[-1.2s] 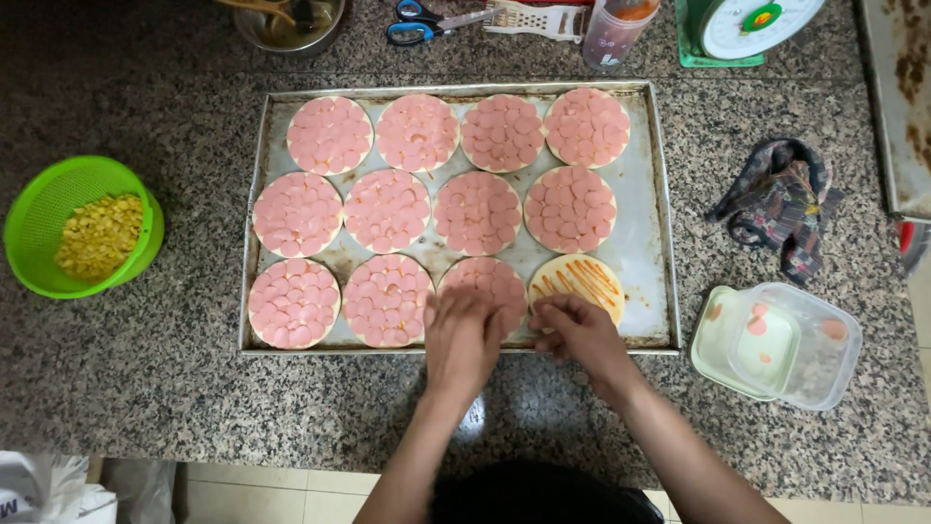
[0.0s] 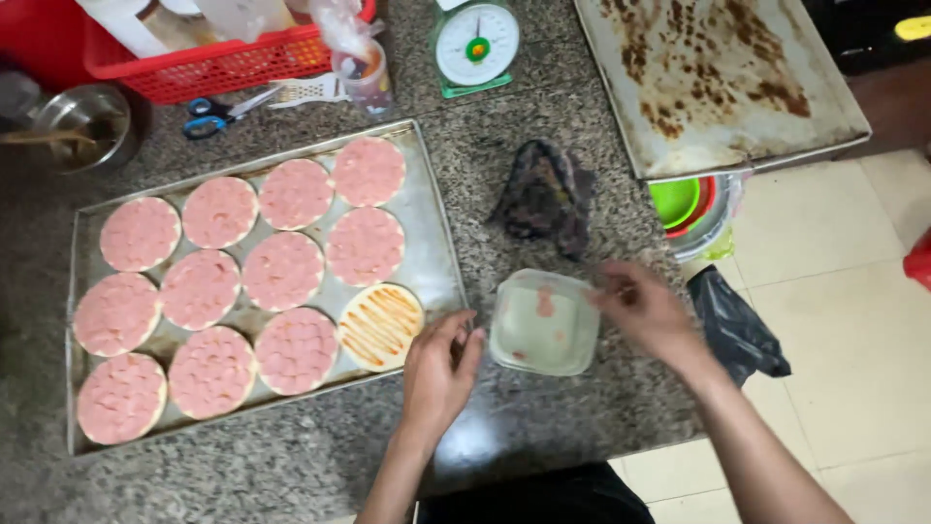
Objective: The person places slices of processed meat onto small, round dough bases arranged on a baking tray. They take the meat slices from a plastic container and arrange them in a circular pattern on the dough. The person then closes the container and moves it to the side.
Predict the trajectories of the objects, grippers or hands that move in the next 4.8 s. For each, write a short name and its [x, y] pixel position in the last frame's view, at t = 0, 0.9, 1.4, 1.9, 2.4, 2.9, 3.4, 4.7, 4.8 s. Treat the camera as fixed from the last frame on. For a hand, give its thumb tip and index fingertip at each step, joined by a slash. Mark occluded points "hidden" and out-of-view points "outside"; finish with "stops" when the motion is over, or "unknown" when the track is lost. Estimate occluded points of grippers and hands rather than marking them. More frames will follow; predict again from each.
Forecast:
clear plastic container: [548, 320] [647, 272] [628, 282] [583, 291] [578, 283] [573, 285] [573, 277] [553, 317] [551, 322]
pale green container lid: [541, 329] [534, 332] [534, 280] [569, 270] [574, 276] [566, 282] [568, 275] [550, 313] [549, 317]
left hand: [479, 333]/[477, 315] [483, 320]/[483, 314] [518, 271]/[511, 253] [572, 321]/[598, 293] [593, 341]/[619, 315] [631, 320]/[583, 249] [629, 308]/[593, 233] [526, 258]/[521, 256] [525, 262]/[520, 260]
right hand: [594, 295]/[602, 272] [694, 259]/[694, 249] [676, 268]/[670, 260] [623, 280]/[612, 283] [616, 228]/[609, 256] [594, 232]/[587, 245] [597, 234]/[584, 247] [574, 242]/[543, 248] [569, 249]/[535, 257]

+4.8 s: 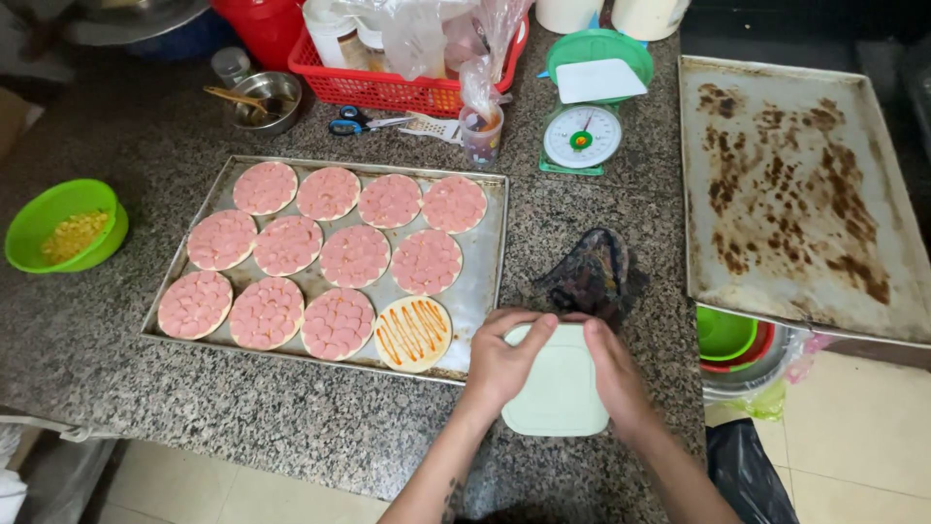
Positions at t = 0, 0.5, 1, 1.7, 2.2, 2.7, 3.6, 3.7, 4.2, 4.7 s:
clear plastic container: [554, 381] [563, 371] [552, 363] [519, 344] [470, 355] [272, 348] [0, 330] [0, 328] hidden hidden
pale green container lid: [554, 378] [565, 368] [551, 360] [518, 339] [468, 353] [269, 346] outside outside hidden hidden
round dough base with sauce zigzag: [413, 333] [413, 333] [413, 333] [432, 299] [447, 338] [264, 336] outside outside hidden hidden
left hand: [551, 320]/[547, 319] [431, 301]/[448, 332] [398, 287]/[406, 300] [387, 276]/[407, 266] [395, 314]/[415, 299] [169, 353]/[208, 341] outside outside [80, 288]/[107, 247] [257, 284]/[303, 240]
right hand: [593, 324]/[562, 322] [617, 324]/[578, 337] [606, 324]/[569, 332] [569, 309]/[552, 313] [501, 309]/[474, 319] [307, 296]/[303, 310] [29, 285]/[52, 304] [32, 279]/[74, 293] [144, 199]/[176, 186] [268, 308]/[288, 284]

